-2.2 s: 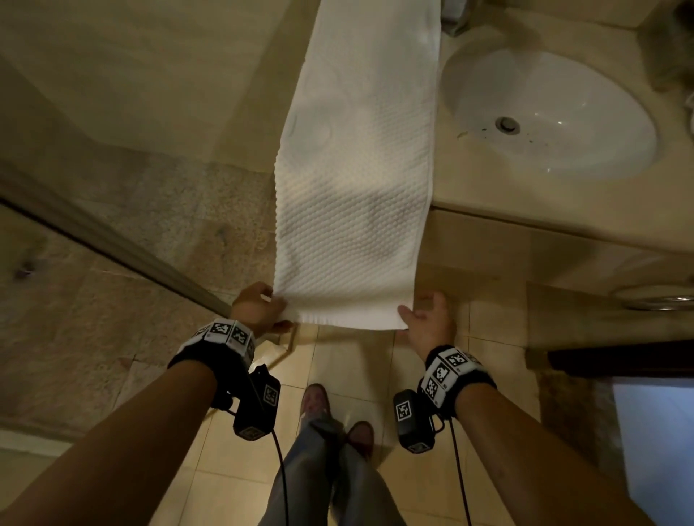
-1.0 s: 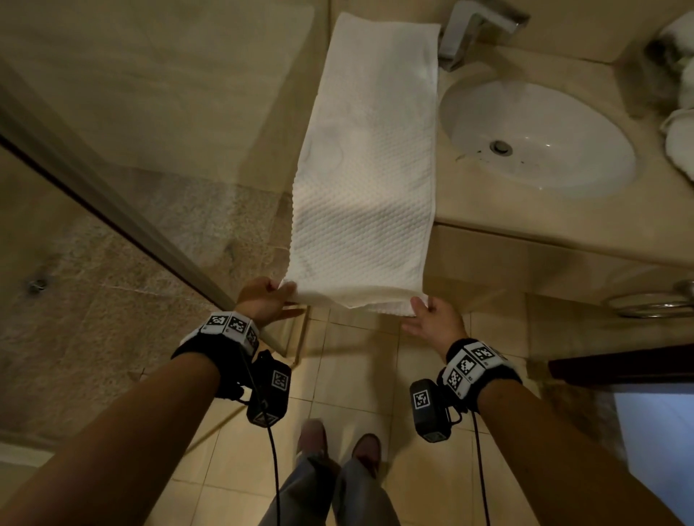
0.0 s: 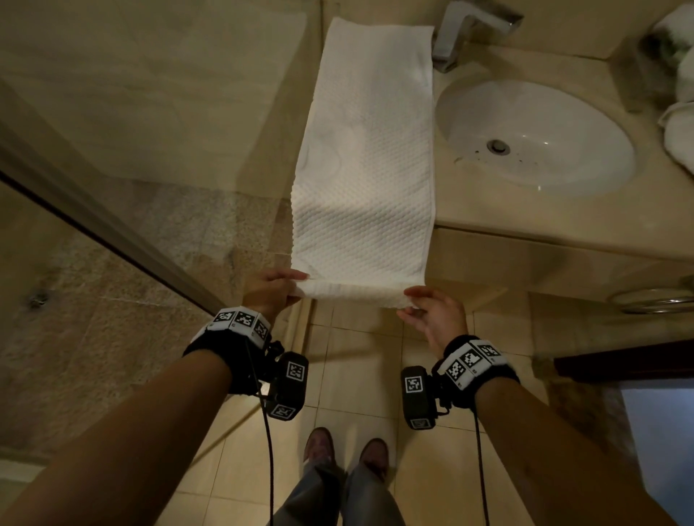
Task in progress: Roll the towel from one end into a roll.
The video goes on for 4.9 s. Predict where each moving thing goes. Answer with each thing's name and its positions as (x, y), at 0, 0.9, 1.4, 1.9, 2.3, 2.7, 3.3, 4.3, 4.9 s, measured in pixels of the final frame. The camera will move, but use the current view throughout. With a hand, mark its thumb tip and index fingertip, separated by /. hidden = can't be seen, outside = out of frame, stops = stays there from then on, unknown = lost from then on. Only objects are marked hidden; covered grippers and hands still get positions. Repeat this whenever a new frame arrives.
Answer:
white waffle-textured towel: (368, 168) (369, 162) (369, 163) (370, 162) (368, 161) (369, 153) (370, 150) (369, 141) (371, 137)
left hand: (297, 290)/(306, 277) (301, 277)/(296, 279) (306, 271)/(302, 274) (311, 260)/(309, 261) (306, 275)/(307, 259) (302, 241)/(301, 245) (299, 234)/(293, 231) (305, 235)/(300, 222) (302, 199)/(288, 211)
right hand: (410, 301)/(406, 294) (414, 287)/(417, 284) (416, 279)/(415, 281) (416, 274)/(414, 274) (408, 298)/(410, 274) (412, 261)/(413, 257) (412, 234)/(421, 239) (418, 255)/(415, 230) (421, 213)/(422, 219)

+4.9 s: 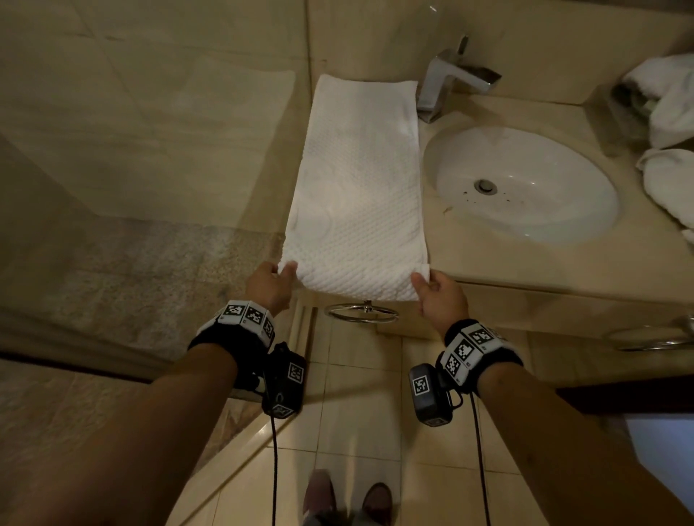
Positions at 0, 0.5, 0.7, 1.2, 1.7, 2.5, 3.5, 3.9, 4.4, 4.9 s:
white waffle-textured towel: (359, 197) (358, 193) (357, 189) (360, 183) (360, 173) (364, 159) (362, 148) (361, 144) (362, 136) (363, 132)
left hand: (293, 259)/(279, 269) (286, 248)/(278, 252) (289, 244)/(282, 242) (291, 247)/(287, 247) (345, 263)/(343, 227) (345, 247)/(348, 209) (350, 219)/(347, 203) (360, 194)/(355, 190) (360, 198)/(358, 178) (356, 187)/(354, 170)
right hand: (411, 271)/(413, 273) (414, 254)/(431, 256) (410, 263)/(396, 242) (376, 270)/(366, 237) (364, 242)/(368, 234) (354, 229)/(363, 211) (359, 213)/(366, 201) (372, 216)/(362, 180) (364, 193)/(364, 179) (358, 186)/(364, 170)

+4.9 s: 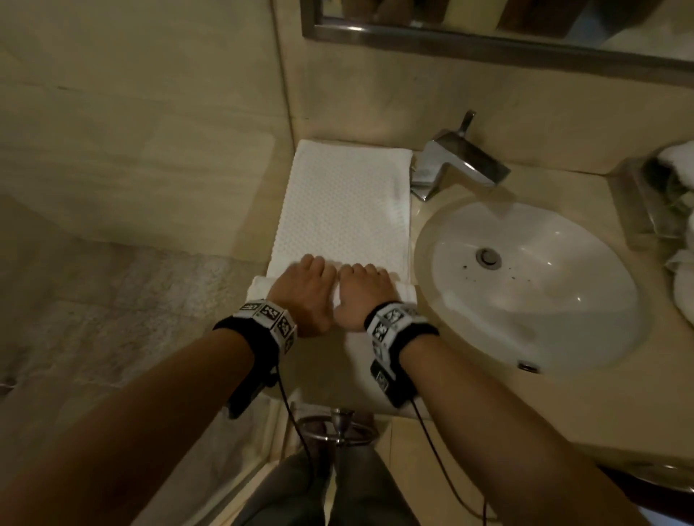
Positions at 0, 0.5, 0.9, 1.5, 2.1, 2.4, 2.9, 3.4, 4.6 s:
white waffle-textured towel: (342, 236) (340, 232) (343, 226) (343, 220) (342, 218) (342, 220) (343, 227) (344, 237) (346, 249)
left hand: (330, 307)/(330, 282) (335, 295)/(335, 271) (340, 295)/(336, 265) (347, 283)/(340, 246) (348, 284)/(351, 242) (352, 274)/(343, 236) (358, 269)/(347, 234) (355, 287)/(351, 243) (344, 282)/(344, 239)
right hand: (333, 302)/(342, 275) (357, 306)/(344, 272) (343, 287)/(347, 258) (345, 283)/(348, 239) (351, 284)/(352, 236) (350, 265)/(356, 246) (352, 267)/(351, 225) (363, 287)/(352, 240) (360, 287)/(354, 243)

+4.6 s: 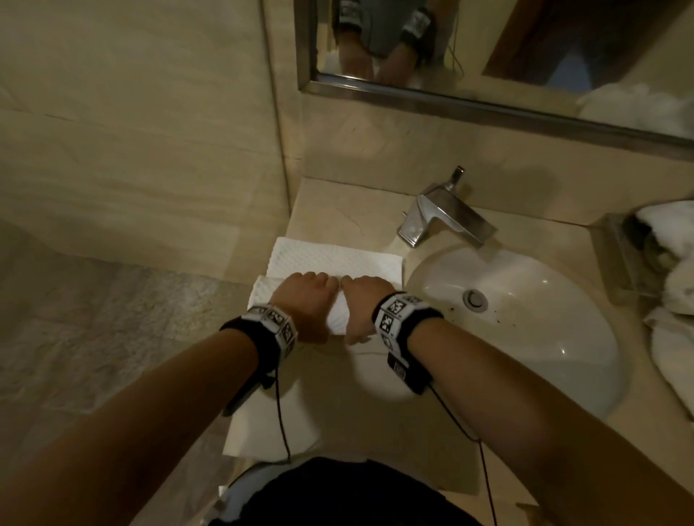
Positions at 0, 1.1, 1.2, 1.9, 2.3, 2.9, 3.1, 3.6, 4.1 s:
white waffle-textured towel: (334, 298) (331, 296) (331, 295) (335, 300) (338, 297) (336, 293) (340, 294) (443, 317) (565, 275)
left hand: (331, 332)/(333, 286) (317, 314)/(320, 284) (322, 312)/(324, 281) (331, 328)/(341, 272) (327, 326)/(340, 270) (313, 317)/(334, 270) (317, 316)/(338, 270) (413, 339)/(432, 291) (540, 301)/(555, 250)
right hand: (346, 339)/(342, 290) (346, 328)/(346, 285) (343, 326)/(343, 276) (353, 330)/(352, 284) (359, 315)/(350, 272) (361, 324)/(357, 275) (366, 327)/(364, 273) (469, 361)/(463, 300) (592, 317)/(585, 257)

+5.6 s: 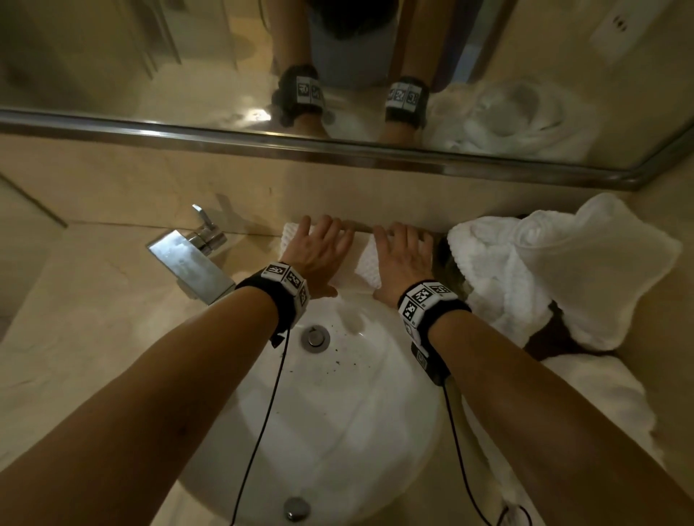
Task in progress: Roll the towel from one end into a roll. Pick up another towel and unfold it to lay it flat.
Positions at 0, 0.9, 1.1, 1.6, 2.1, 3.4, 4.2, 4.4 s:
white waffle-textured towel: (359, 259) (357, 254) (355, 259) (356, 246) (357, 245) (351, 256) stops
white ribbed towel: (596, 407) (596, 407) (596, 407) (596, 407) (596, 407) (519, 390) (495, 377) (417, 379)
left hand: (336, 291)/(345, 224) (315, 269)/(329, 232) (324, 284)/(339, 232) (316, 266)/(329, 230) (321, 269)/(332, 228) (520, 392)/(477, 353) (564, 477)/(507, 423) outside/(392, 453)
right hand: (378, 291)/(378, 227) (387, 266)/(380, 233) (381, 274)/(380, 236) (374, 284)/(370, 233) (376, 271)/(370, 220) (543, 421)/(650, 418) (546, 506)/(609, 505) outside

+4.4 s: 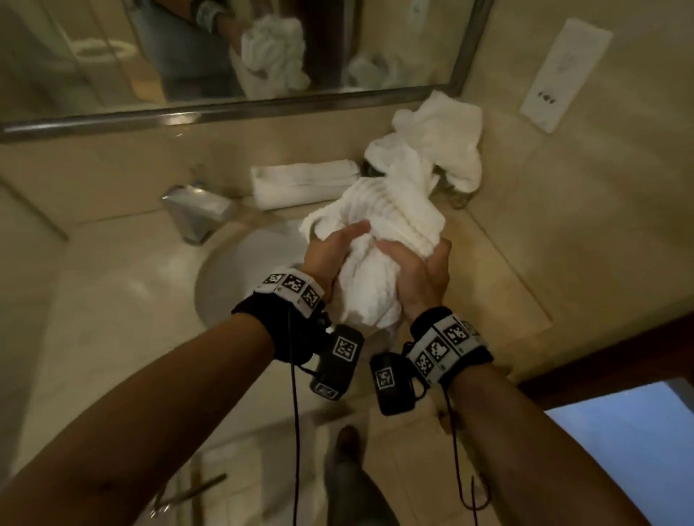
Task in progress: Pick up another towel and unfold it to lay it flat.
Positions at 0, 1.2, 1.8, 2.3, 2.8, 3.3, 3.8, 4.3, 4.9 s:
white ribbed towel: (374, 244) outside hidden outside outside outside outside (49, 478) (109, 402)
left hand: (375, 222)/(362, 231) outside outside outside outside outside outside outside (59, 342)/(62, 310)
right hand: (382, 244)/(417, 234) outside outside outside outside outside (210, 390)/(232, 385) (214, 300)/(224, 273) (176, 282)/(182, 281)

